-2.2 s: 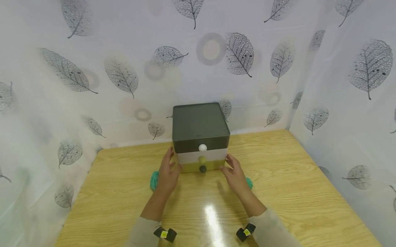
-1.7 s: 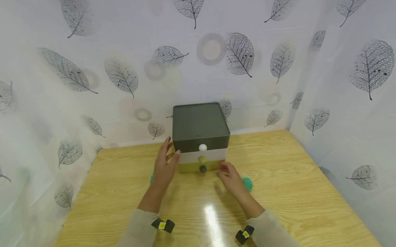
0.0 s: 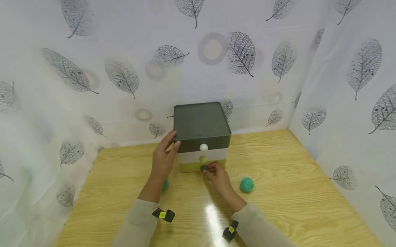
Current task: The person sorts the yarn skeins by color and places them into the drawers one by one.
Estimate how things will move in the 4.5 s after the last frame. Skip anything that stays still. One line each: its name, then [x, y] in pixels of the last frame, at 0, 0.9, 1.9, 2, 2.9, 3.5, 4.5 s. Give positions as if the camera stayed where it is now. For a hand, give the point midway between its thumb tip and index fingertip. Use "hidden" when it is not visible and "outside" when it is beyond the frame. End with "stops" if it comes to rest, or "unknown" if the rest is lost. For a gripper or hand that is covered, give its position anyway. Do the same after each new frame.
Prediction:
yellow drawer with dark knob: [202, 167] [202, 169] [203, 172] [203, 173] [204, 176] stops
right hand: [205, 170] [206, 172] [206, 179] [207, 181] [207, 187] [207, 189] [211, 191]

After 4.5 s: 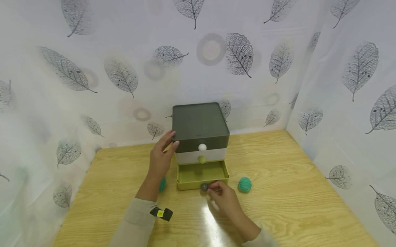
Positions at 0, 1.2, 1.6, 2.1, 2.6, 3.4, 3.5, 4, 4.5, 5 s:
small round teal yarn ball: [244, 185] [244, 185] [244, 185] [244, 185] [246, 184] [246, 185] [246, 184] [244, 181] [240, 177] [235, 174]
right hand: [209, 190] [231, 176] [238, 176] [240, 178] [241, 182] [241, 183] [241, 183] [240, 178] [237, 174] [232, 171]

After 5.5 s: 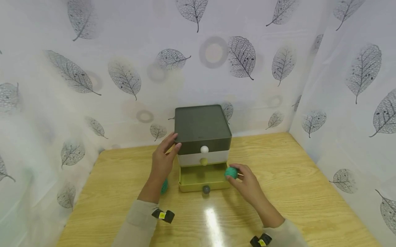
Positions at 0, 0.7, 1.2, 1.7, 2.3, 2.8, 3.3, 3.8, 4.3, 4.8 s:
small round teal yarn ball: [231, 174] [225, 173] [220, 173] stops
right hand: [228, 172] [222, 171] [216, 172] [215, 175] [215, 176] [214, 175] [215, 174] [219, 165] [226, 149] [227, 140]

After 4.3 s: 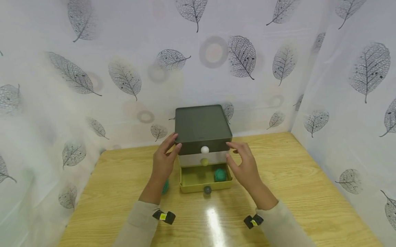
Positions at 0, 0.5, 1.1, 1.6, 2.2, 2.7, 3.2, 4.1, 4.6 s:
left hand: [179, 140] [177, 141] [169, 146] [162, 156] [158, 170] [159, 178] [161, 183] [160, 180] [160, 178]
right hand: [227, 150] [227, 141] [228, 138] stops

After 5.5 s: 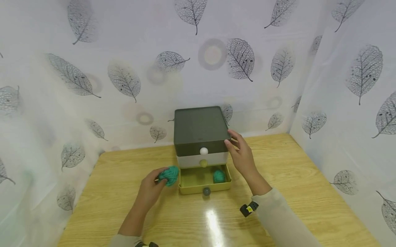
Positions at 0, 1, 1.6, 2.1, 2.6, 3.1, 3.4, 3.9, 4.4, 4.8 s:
larger oval teal yarn skein: [169, 176] [185, 175] [190, 175] [191, 178] stops
left hand: [167, 174] [184, 173] [190, 174] [191, 176] [194, 177] [193, 180] [192, 182] [192, 182] [192, 177] [183, 172]

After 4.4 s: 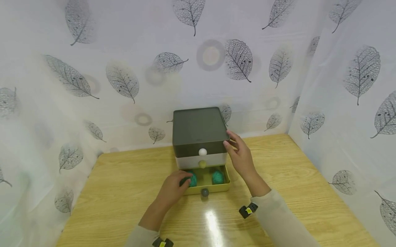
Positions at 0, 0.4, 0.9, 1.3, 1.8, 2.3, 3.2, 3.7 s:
small round teal yarn ball: [217, 178] [217, 178] [217, 178] [217, 178] [217, 178] [218, 176] [217, 170] [215, 167]
larger oval teal yarn skein: [189, 180] [188, 180] [188, 180] [188, 180] [188, 180] [189, 179] [188, 174] [188, 170]
left hand: [191, 178] [182, 173] [174, 180] [176, 185] [177, 187] [177, 187] [178, 181] [178, 177]
right hand: [226, 137] [229, 143] [230, 167] [231, 179] [229, 184] [228, 184] [227, 176] [224, 171]

